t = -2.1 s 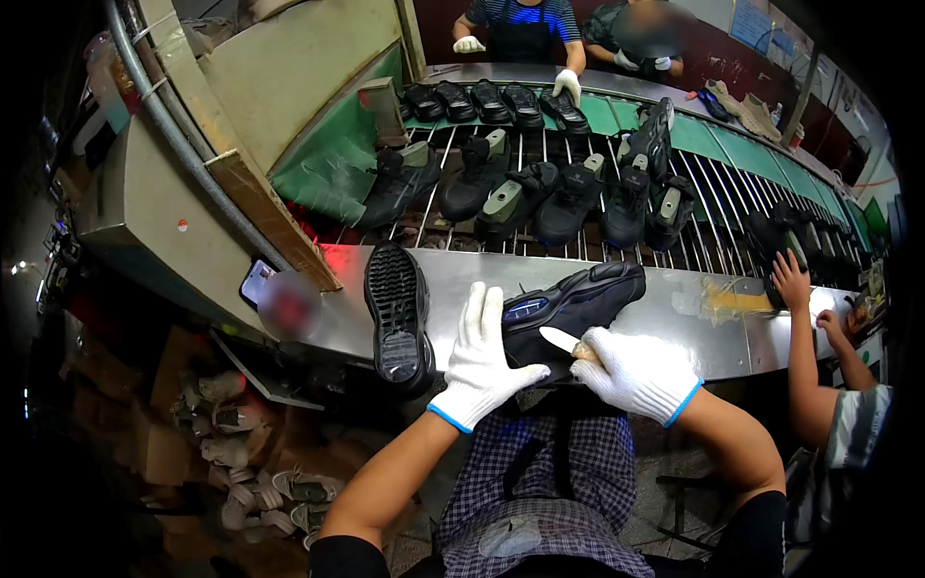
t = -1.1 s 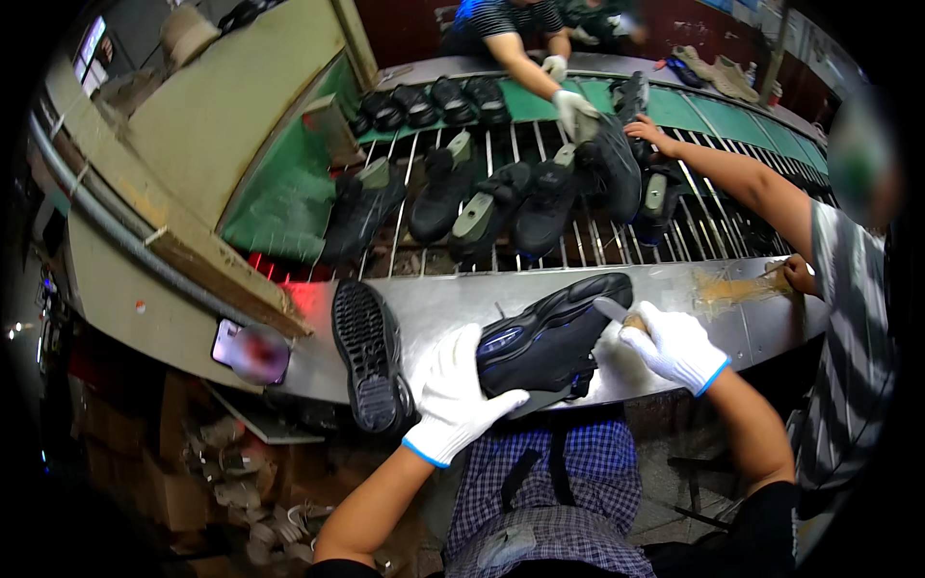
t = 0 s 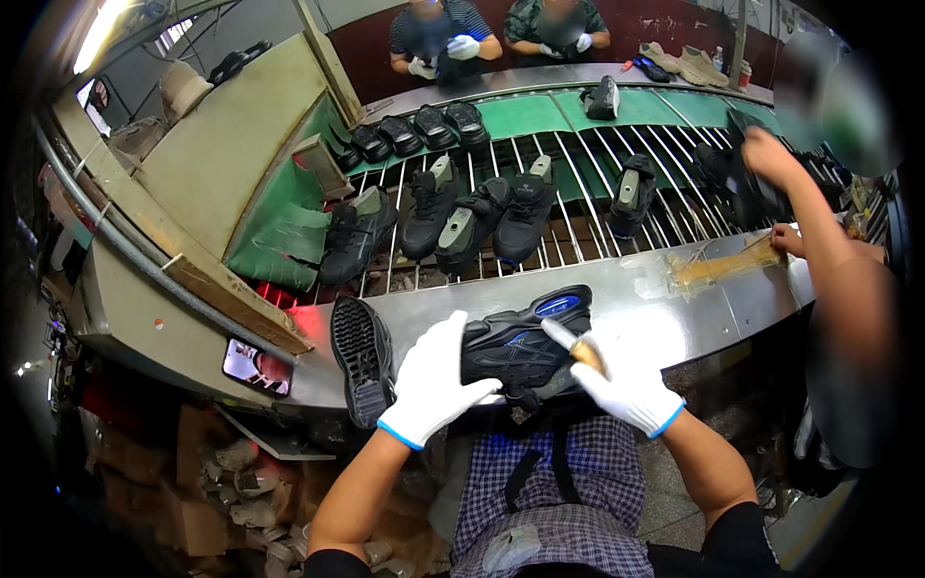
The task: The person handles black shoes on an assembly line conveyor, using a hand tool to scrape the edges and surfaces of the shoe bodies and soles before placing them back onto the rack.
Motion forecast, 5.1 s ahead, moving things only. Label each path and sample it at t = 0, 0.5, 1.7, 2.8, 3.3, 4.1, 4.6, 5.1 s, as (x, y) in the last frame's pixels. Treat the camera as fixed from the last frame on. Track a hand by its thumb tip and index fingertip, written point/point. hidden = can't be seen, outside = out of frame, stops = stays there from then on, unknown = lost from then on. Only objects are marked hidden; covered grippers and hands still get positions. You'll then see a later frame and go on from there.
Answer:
wooden-handled knife: (575, 347) (519, 363) (696, 314) stops
black sneaker with blue-accented sole: (520, 347) (525, 317) (503, 356) (550, 405) (714, 207) stops
black shoe upper on last: (632, 195) (632, 195) (632, 195) (632, 195) (632, 195) (662, 232) (587, 466) (601, 452)
black rubber sole: (363, 358) (363, 358) (363, 358) (363, 358) (363, 358) (363, 358) (363, 358) (382, 379)
left hand: (495, 384)/(461, 310) (514, 356)/(508, 295) (528, 384)/(516, 345) (558, 475)/(577, 462) (474, 373)/(468, 360) (555, 359)/(538, 326) (587, 439)/(562, 389) (379, 299)/(352, 281)
right hand: (580, 369)/(588, 347) (523, 386)/(546, 366) (589, 320)/(582, 290) (612, 428)/(589, 417) (730, 222)/(737, 207) (730, 262)/(717, 244) (594, 436)/(572, 417) (588, 432)/(570, 418)

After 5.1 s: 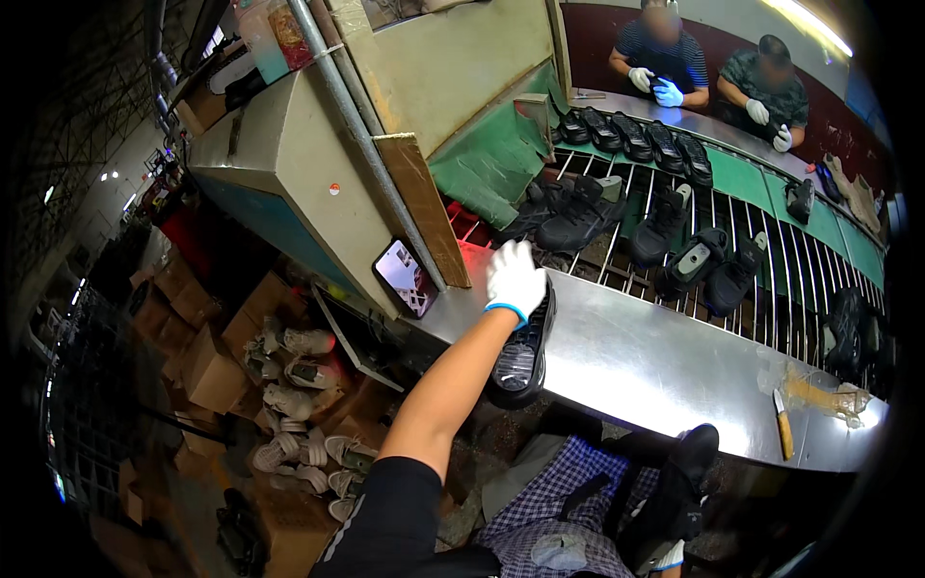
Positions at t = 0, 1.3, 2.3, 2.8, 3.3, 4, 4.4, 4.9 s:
black shoe upper on last: (673, 499) (672, 521) (587, 496) (560, 509) (558, 507) (569, 505) (566, 505) (558, 498)
black rubber sole: (525, 344) (681, 471) (633, 438) (594, 440) (604, 446) (612, 436) (610, 447) (600, 443)
left hand: (556, 272)/(538, 243) (668, 520)/(713, 457) (618, 414)/(620, 399) (580, 420)/(595, 408) (597, 418)/(605, 398) (608, 409)/(618, 378) (594, 415)/(600, 399) (584, 405)/(591, 400)
right hand: (668, 478)/(653, 460) (682, 514)/(645, 502) (628, 510)/(637, 488) (624, 459)/(626, 423) (633, 476)/(644, 437) (637, 447)/(642, 419) (625, 500)/(650, 447) (615, 499)/(636, 453)

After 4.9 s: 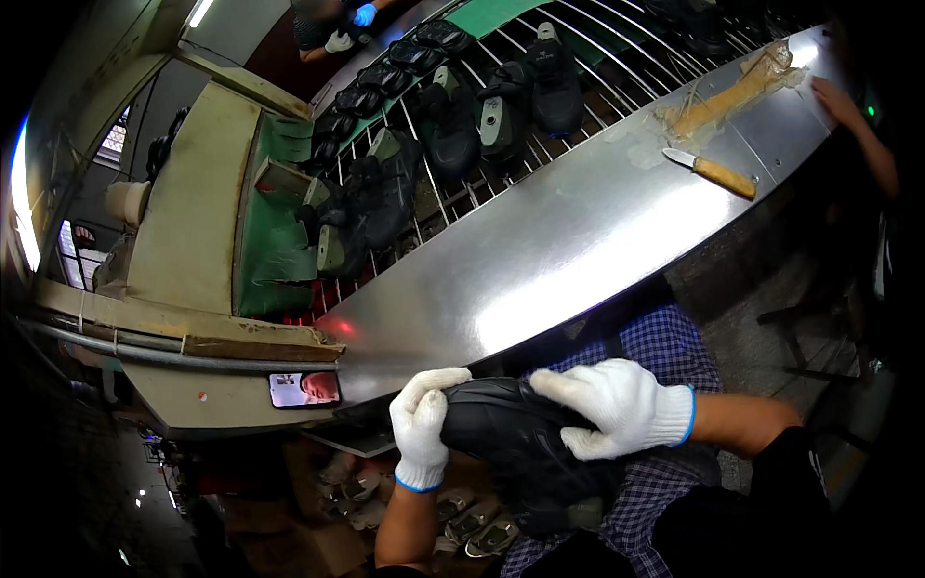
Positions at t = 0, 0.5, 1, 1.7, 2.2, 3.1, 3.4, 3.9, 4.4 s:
black shoe upper on last: (532, 455) (556, 430) (653, 406) (587, 439) (610, 420) (606, 432) (558, 415) (617, 403) (629, 398)
black rubber sole: (509, 393) (528, 349) (617, 364) (556, 385) (572, 381) (572, 399) (556, 361) (617, 377) (629, 374)
left hand: (439, 394)/(458, 372) (479, 344)/(511, 319) (604, 436)/(577, 394) (557, 346)/(563, 310) (575, 429)/(541, 377) (561, 447)/(553, 410) (471, 375)/(495, 341) (641, 297)/(646, 313) (628, 405)/(616, 350)
right hand: (569, 428)/(539, 381) (572, 423)/(548, 349) (659, 301)/(650, 249) (585, 413)/(562, 295) (612, 378)/(583, 301) (620, 364)/(625, 268) (679, 414)/(652, 322) (657, 394)/(647, 311) (616, 448)/(633, 396)

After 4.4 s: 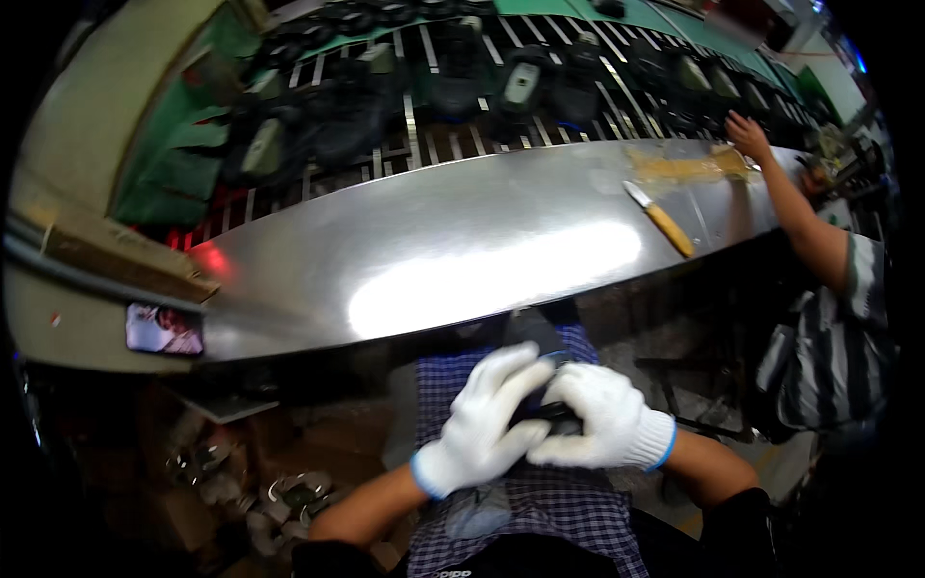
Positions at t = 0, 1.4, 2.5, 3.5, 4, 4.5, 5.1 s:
wooden-handled knife: (661, 220) (661, 220) hidden (631, 201) (420, 257) (438, 226) (517, 197)
black shoe upper on last: (549, 412) (536, 393) (578, 242) (419, 275) (426, 253) (425, 261) (423, 267)
black rubber sole: (552, 387) (552, 434) (583, 196) (396, 231) (419, 201) (415, 201) (397, 226)
left hand: (548, 419)/(539, 361) (516, 458)/(501, 348) (633, 306)/(653, 224) (411, 341)/(352, 330) (410, 317)/(369, 224) (407, 319)/(370, 228) (418, 343)/(356, 314)
right hand: (532, 462)/(551, 410) (543, 445)/(541, 359) (666, 196)/(659, 180) (632, 205)/(619, 198) (447, 253)/(438, 275) (480, 258)/(490, 241) (520, 198)/(493, 142)

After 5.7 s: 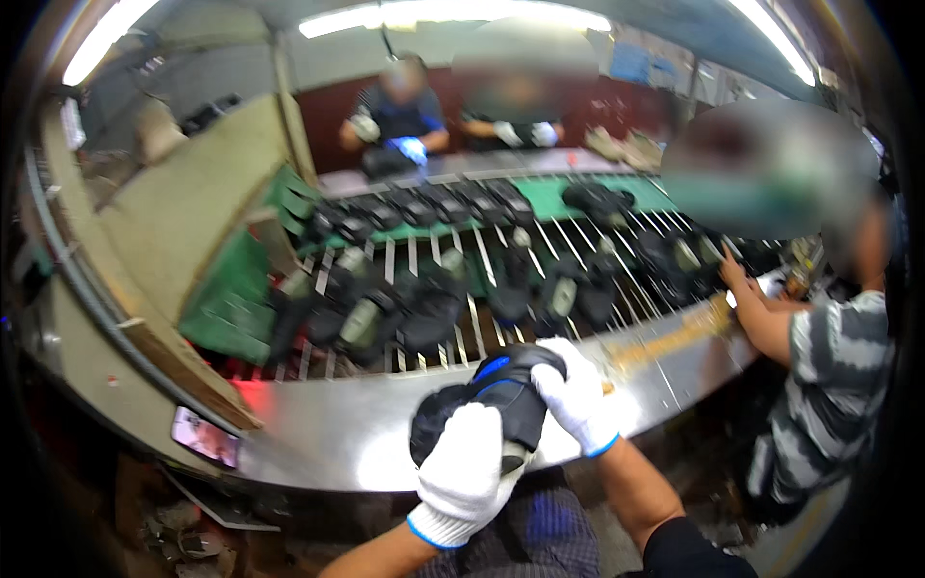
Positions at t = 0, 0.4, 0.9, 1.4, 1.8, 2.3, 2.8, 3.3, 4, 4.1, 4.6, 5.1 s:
wooden-handled knife: (607, 387) (607, 387) (614, 388) (471, 455) (480, 446) (482, 418) (463, 454) (452, 465) (509, 418) (506, 428) (591, 400) (600, 393)
black shoe upper on last: (484, 412) (488, 475) (482, 454) (475, 419) (476, 421) (457, 437) (465, 431) (463, 429) (467, 446) (466, 450) (454, 464) (460, 408)
black rubber sole: (484, 376) (497, 439) (469, 420) (453, 394) (455, 398) (444, 400) (443, 403) (447, 400) (476, 394) (479, 396) (447, 437) (452, 379)
left hand: (523, 452)/(493, 411) (554, 511)/(560, 486) (446, 474)/(422, 412) (457, 455)/(423, 397) (449, 463)/(425, 401) (447, 463)/(413, 404) (434, 462)/(415, 403) (434, 459)/(422, 392) (478, 442)/(464, 381) (478, 440)/(467, 380) (480, 527)/(481, 494) (469, 457)/(448, 412)
right hand: (531, 371)/(536, 346) (561, 449)/(563, 422) (637, 403)/(633, 384) (471, 471)/(488, 460) (476, 465)/(495, 459) (480, 436)/(497, 421) (458, 481)/(480, 468) (447, 484)/(468, 480) (510, 437)/(525, 437) (501, 440)/(514, 449) (584, 417)/(595, 387) (509, 397)/(529, 348)

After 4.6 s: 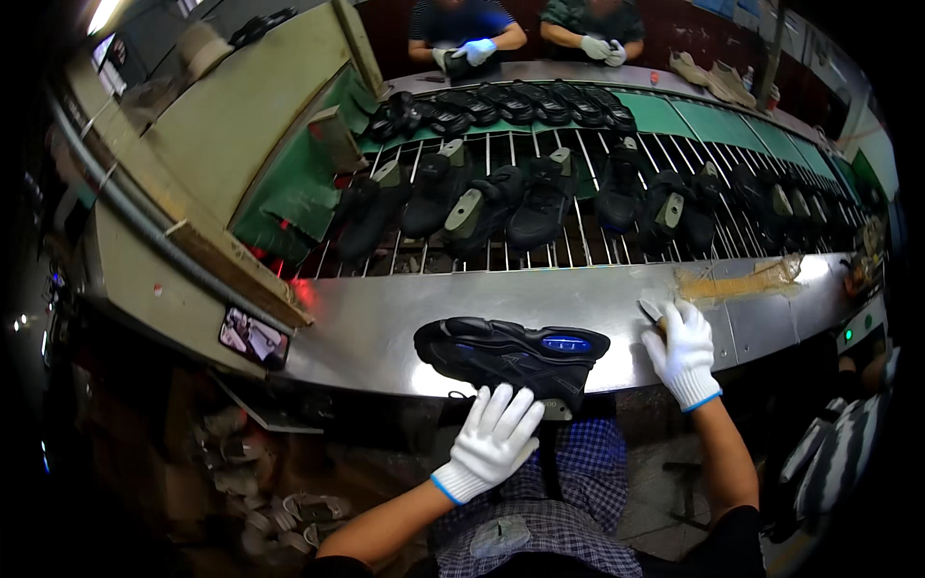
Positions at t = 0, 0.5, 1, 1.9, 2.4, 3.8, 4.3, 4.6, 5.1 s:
black shoe upper on last: (513, 370) (531, 306) (540, 374) (672, 286) (750, 210) (750, 210) hidden hidden hidden
black rubber sole: (512, 338) (528, 270) (548, 338) (697, 288) (764, 203) (764, 203) hidden hidden hidden
black rubber sole: hidden (473, 103) (473, 103) (473, 103) (473, 103) (392, 240) (389, 346) stops
black rubber sole: hidden (541, 101) (541, 101) (541, 101) (541, 101) (551, 202) (463, 333) stops
black shoe upper on last: (619, 188) (619, 188) (619, 188) (619, 188) (619, 188) (619, 188) (619, 188) (658, 194) (666, 268)
left hand: (530, 440)/(539, 404) (539, 357)/(524, 303) (552, 440)/(570, 405) (495, 358)/(484, 305) (466, 151)/(458, 126) (395, 305)/(379, 274) (465, 434)/(443, 413) (498, 434)/(475, 407) (578, 373)/(513, 265)
right hand: (648, 336)/(664, 306) (586, 296)/(611, 246) (593, 363)/(595, 355) (716, 305)/(674, 292) (630, 147)/(631, 122) (541, 303)/(554, 279) (597, 246)/(608, 219) (657, 230)/(665, 191) (773, 259)/(741, 256)

